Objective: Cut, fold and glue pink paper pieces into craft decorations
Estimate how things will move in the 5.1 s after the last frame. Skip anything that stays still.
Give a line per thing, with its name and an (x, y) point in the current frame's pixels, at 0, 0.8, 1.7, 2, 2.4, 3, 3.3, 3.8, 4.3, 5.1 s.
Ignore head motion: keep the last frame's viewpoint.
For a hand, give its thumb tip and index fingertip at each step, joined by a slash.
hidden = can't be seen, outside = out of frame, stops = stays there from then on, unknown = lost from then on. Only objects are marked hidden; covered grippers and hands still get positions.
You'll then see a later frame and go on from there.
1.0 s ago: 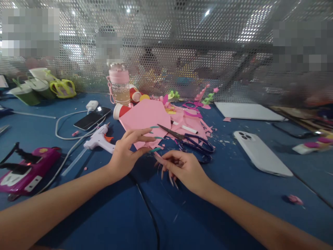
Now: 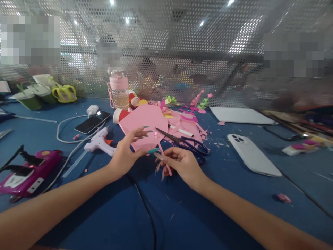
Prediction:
pink paper stem with flower tip: (164, 157) (159, 164) (157, 160) (150, 153) (150, 151) (151, 150) (158, 143) (160, 141) (148, 147) (148, 147)
left hand: (150, 149)/(145, 128) (149, 149)/(151, 137) (158, 150)/(154, 140) (151, 142)/(146, 133) (153, 148)/(151, 143) (151, 151)/(152, 152) (144, 139)/(144, 142) (150, 149)/(148, 138) (153, 147)/(150, 149) (153, 147)/(151, 144)
right hand: (159, 156)/(161, 159) (153, 170)/(158, 168) (151, 167)/(154, 164) (152, 161)/(150, 164) (152, 165)/(154, 162) (155, 161)/(156, 161) (159, 155)/(158, 156) (160, 156)/(161, 156) (155, 163)/(159, 163) (161, 156)/(160, 163)

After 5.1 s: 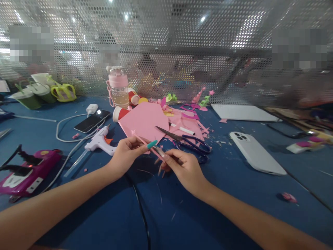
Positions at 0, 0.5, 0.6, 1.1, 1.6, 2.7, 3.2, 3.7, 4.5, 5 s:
pink paper stem with flower tip: (148, 146) (147, 145) (147, 145) (144, 149) (145, 172) (158, 193) (159, 203) (162, 202) (162, 203) (163, 205)
large pink polygonal paper sheet: (144, 124) (144, 124) (144, 124) (144, 124) (144, 124) (144, 124) (145, 118) (166, 109) (163, 112) (163, 112)
red paper circle: hidden hidden hidden hidden hidden hidden hidden (138, 137) (151, 132) (151, 152)
left hand: (154, 145)/(151, 143) (153, 145)/(149, 144) (153, 145)/(149, 145) (156, 151)/(155, 150) (157, 172)/(158, 171) (156, 188)/(161, 183) (161, 196)/(163, 191) (162, 194)/(164, 190) (159, 192)/(162, 188) (161, 192)/(165, 188)
right hand: (161, 154)/(160, 162) (158, 157)/(158, 161) (156, 160)/(158, 162) (157, 159)/(156, 163) (166, 147)/(165, 136) unknown

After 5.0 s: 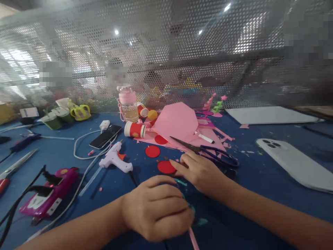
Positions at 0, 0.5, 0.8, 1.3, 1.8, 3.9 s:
pink paper stem with flower tip: (193, 237) (186, 239) (182, 240) (176, 241) (147, 145) (154, 147)
white hot glue gun: (112, 156) (112, 156) (110, 155) (189, 143) (197, 158) (199, 158)
left hand: (189, 219)/(191, 213) outside outside (172, 222)/(181, 225) (151, 149)/(151, 153) (157, 153)/(158, 158)
right hand: (178, 168)/(172, 163) (124, 175)/(131, 157) (118, 167)/(118, 154) (186, 151)/(180, 159) (202, 161)/(201, 178) (203, 162)/(209, 181)

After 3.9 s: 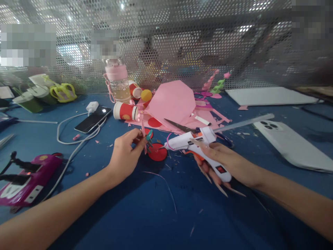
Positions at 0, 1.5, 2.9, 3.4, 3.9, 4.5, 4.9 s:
pink paper stem with flower tip: (143, 131) (104, 108) (140, 133) (148, 136) (150, 135) (151, 135) (151, 133)
white hot glue gun: (191, 141) (177, 143) (128, 129) stops
left hand: (147, 137)/(147, 142) (115, 108)/(115, 112) (145, 134)/(144, 135) (155, 141)/(155, 142) (155, 139)/(156, 139) (157, 142)/(154, 140) (157, 143)/(153, 140)
right hand: (195, 145)/(199, 164) (182, 158)/(179, 149) (186, 172)/(182, 172) (182, 178)/(178, 172) (182, 177)/(178, 171) (180, 178)/(179, 172) (179, 177)/(179, 172)

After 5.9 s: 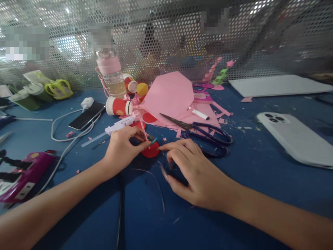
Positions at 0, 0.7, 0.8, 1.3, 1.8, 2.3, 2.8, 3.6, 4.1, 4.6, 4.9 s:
pink paper stem with flower tip: (143, 128) (143, 128) (144, 128) (144, 128) (144, 128) (144, 129) (145, 129) (146, 130) (146, 134) (148, 132) (149, 132)
left hand: (150, 142)/(147, 138) (151, 143)/(147, 141) (151, 143)/(147, 141) (150, 141)/(147, 140) (150, 141)/(147, 141) (150, 142)/(148, 141) (150, 141)/(149, 141) (148, 143)/(149, 141) (149, 158)/(146, 140) (144, 166)/(147, 133) (145, 168)/(149, 134)
right hand: (168, 172)/(169, 169) (169, 172)/(169, 169) (169, 172)/(170, 169) (169, 171)/(169, 168) (169, 171)/(168, 168) (169, 171)/(169, 168) (169, 171)/(169, 168) (148, 138)/(161, 139) (144, 136)/(150, 146) (148, 138)/(149, 143) (147, 137)/(150, 142)

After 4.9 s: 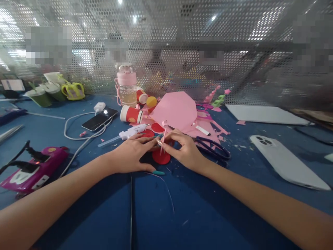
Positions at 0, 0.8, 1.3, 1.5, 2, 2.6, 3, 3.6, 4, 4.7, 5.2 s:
pink paper stem with flower tip: (163, 139) (167, 139) stops
left hand: (155, 172)/(160, 141) (150, 186)/(167, 166) (155, 188)/(170, 166) (155, 187)/(170, 166) stops
right hand: (161, 143)/(163, 147) (163, 143)/(166, 146) (165, 143)/(168, 146) (166, 142)/(170, 146) (166, 143)/(169, 147) stops

